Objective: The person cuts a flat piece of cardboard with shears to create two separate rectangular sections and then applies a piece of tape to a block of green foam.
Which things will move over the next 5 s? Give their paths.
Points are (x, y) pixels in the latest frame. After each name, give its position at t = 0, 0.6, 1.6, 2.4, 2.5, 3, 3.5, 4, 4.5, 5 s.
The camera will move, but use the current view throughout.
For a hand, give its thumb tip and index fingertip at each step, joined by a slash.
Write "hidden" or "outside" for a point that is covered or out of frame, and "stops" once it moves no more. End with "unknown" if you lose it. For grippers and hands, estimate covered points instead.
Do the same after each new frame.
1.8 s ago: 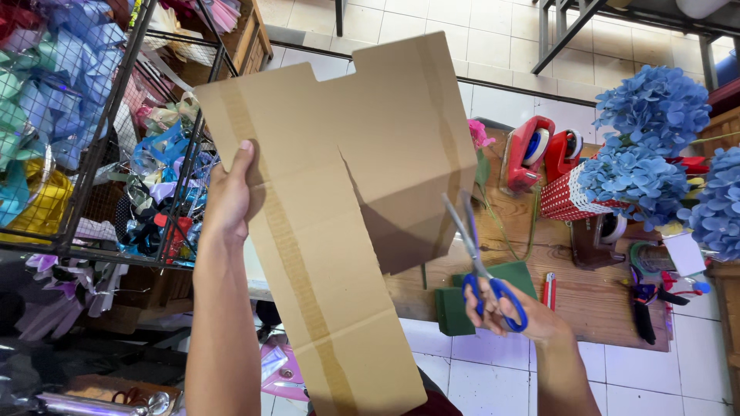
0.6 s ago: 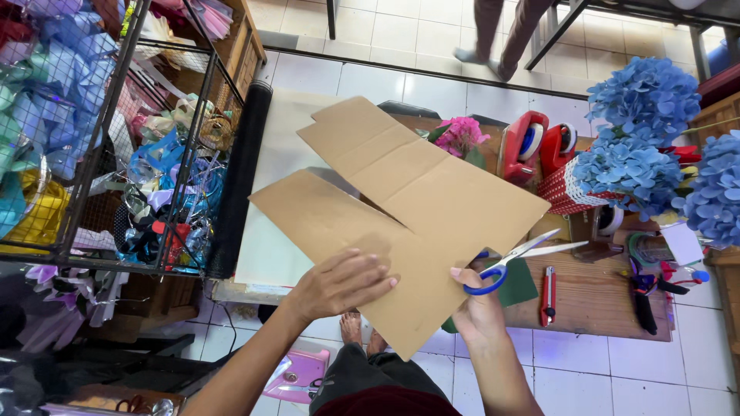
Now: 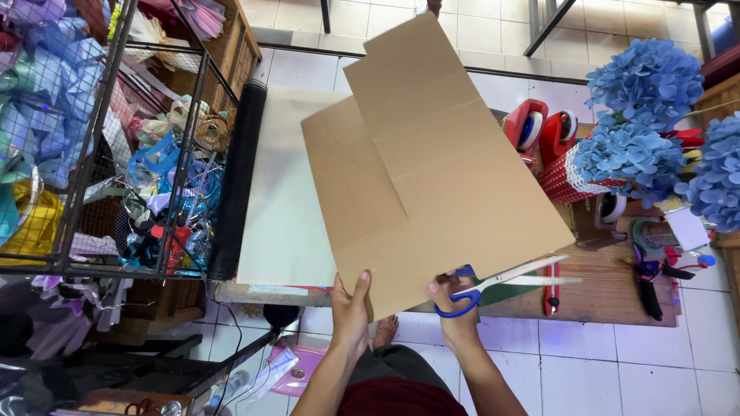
blue-handled scissors: (486, 284) (448, 316) (417, 292) (418, 288) (418, 290) (421, 292) (423, 290) (420, 294) (418, 288) (418, 288)
narrow cardboard strip: (361, 208) (327, 163) (329, 187) (328, 191) (328, 192) (332, 188) (338, 188) (337, 191) (342, 202) (341, 199)
notched cardboard piece: (457, 156) (429, 122) (416, 140) (411, 145) (410, 146) (415, 143) (423, 149) (421, 148) (422, 159) (423, 159)
left hand: (365, 274)/(358, 258) (342, 253)/(334, 238) (336, 258)/(330, 248) (338, 258)/(331, 249) (338, 259)/(331, 249) (343, 258)/(334, 246) (348, 260)/(340, 249) (348, 264)/(340, 258) stops
right hand: (433, 288)/(448, 272) (449, 342)/(441, 350) (424, 310)/(431, 334) (419, 307)/(431, 331) (420, 308)/(433, 331) (423, 308)/(432, 330) (421, 308)/(428, 331) (421, 310)/(429, 333) (419, 303)/(422, 328) (419, 302)/(425, 325)

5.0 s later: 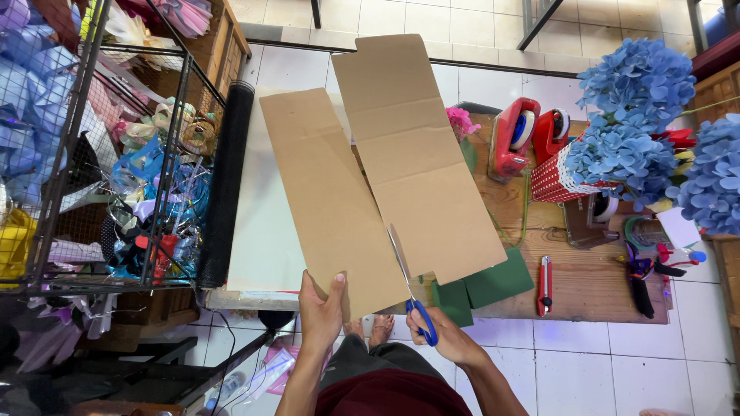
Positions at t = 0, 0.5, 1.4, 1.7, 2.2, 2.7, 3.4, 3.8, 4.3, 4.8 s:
blue-handled scissors: (410, 294) (408, 301) (416, 283) (422, 282) (447, 213) (441, 210) (432, 205) (444, 223) stops
narrow cardboard strip: (331, 206) (330, 206) (351, 209) (321, 207) (324, 222) (306, 226) (308, 228) (307, 232) (306, 231) (312, 231)
notched cardboard piece: (414, 162) (413, 159) (394, 162) (375, 176) (375, 176) (375, 176) (375, 176) (375, 176) (482, 167) (487, 145)
left hand: (340, 274)/(331, 264) (338, 277)/(330, 267) (351, 287)/(344, 277) (329, 286)/(322, 273) (321, 300)/(317, 286) (309, 307)/(304, 294) (309, 306)/(304, 295) (310, 309)/(306, 301) (299, 303)/(305, 298) (312, 295)/(313, 298)
right hand: (411, 309)/(418, 332) (408, 314)/(417, 339) (413, 301)/(423, 334) (428, 295)/(423, 320) (452, 234)/(461, 241) (452, 233)/(463, 230) (436, 224)/(444, 222) (427, 227)/(429, 225) (538, 243)/(532, 244) (522, 211)/(521, 212)

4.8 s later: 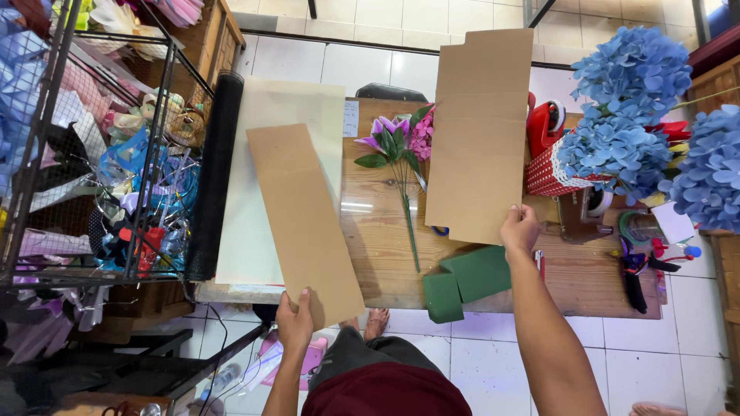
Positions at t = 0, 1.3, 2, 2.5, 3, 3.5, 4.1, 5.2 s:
narrow cardboard strip: (303, 225) (313, 225) (350, 244) (320, 263) (351, 268) (430, 260) (423, 231) (414, 243)
notched cardboard piece: (480, 139) (457, 149) (457, 149) (457, 149) (457, 149) (457, 149) (457, 149) (464, 73)
small green foam block: (442, 297) (378, 256) (314, 322) (277, 350) (191, 341) (307, 252) (310, 214) (303, 231)
left hand: (302, 290)/(303, 293) (292, 300)/(281, 284) (306, 370)/(304, 327) (312, 380)/(254, 330) (178, 365)/(196, 325) (291, 260)/(303, 243) (329, 212)/(311, 202) (311, 223)/(303, 221)
right hand: (516, 206)/(515, 207) (381, 291)/(420, 240) (324, 367)/(351, 299) (301, 381)/(324, 332) (402, 257)/(457, 216) (506, 261)/(556, 285) (492, 247)/(548, 256) (518, 167)/(526, 154)

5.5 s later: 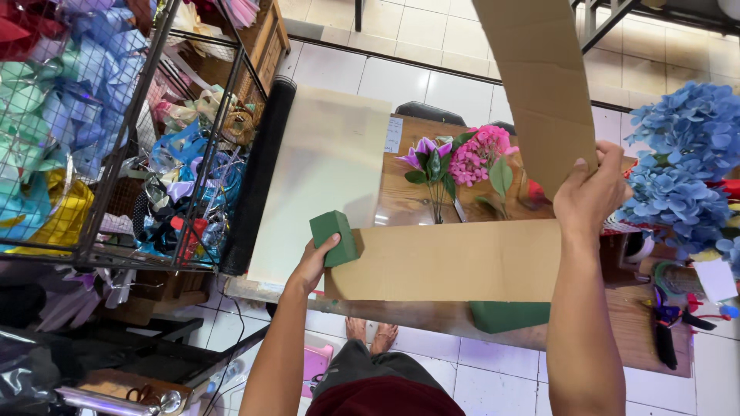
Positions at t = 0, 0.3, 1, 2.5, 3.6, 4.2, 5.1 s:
narrow cardboard strip: (445, 262) (434, 277) (472, 309) (476, 275) (459, 283) (484, 286) (489, 287)
notched cardboard piece: (543, 87) (384, 110) (327, 169) (342, 165) stops
small green foam block: (333, 238) (343, 246) (332, 266) (379, 242) (346, 270) (386, 252) (403, 249)
red tape dispenser with blue core: (534, 187) (534, 187) (534, 187) (557, 166) (348, 177) stops
left hand: (336, 235)/(341, 230) (357, 247)/(343, 235) (338, 267)/(334, 257) (392, 244)/(380, 233) (362, 270)/(349, 260) (398, 252)/(378, 231) (412, 259)/(390, 239)
right hand: (584, 170)/(592, 152) (449, 157)/(448, 136) (373, 213)/(368, 200) (558, 191)/(578, 189) (364, 217)/(373, 194) (395, 294)/(391, 220) (408, 287)/(417, 218)

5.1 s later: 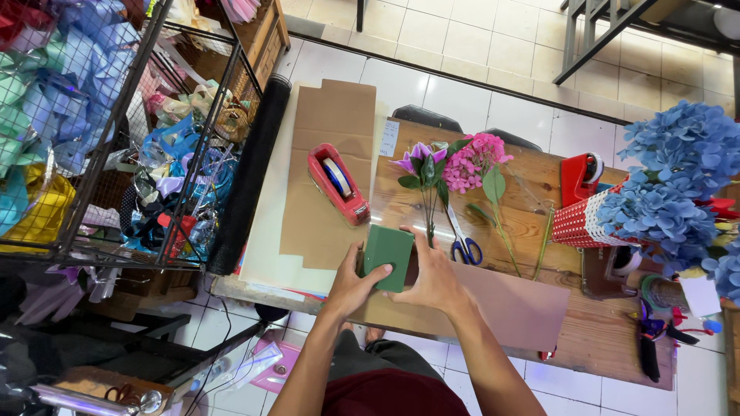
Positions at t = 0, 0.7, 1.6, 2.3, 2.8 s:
narrow cardboard strip: (472, 300) (472, 302) (481, 303) (507, 309) (421, 312)
small green foam block: (387, 258) (384, 258) (382, 275) (369, 264) (363, 235)
left hand: (396, 269)/(375, 247) (395, 267)/(369, 243) (399, 287)/(376, 262) (385, 295)/(373, 244) (379, 260)/(357, 217)
right hand: (391, 297)/(403, 227) (383, 299)/(397, 227) (394, 320)/(407, 232) (386, 309)/(411, 260) (404, 294)/(409, 256)

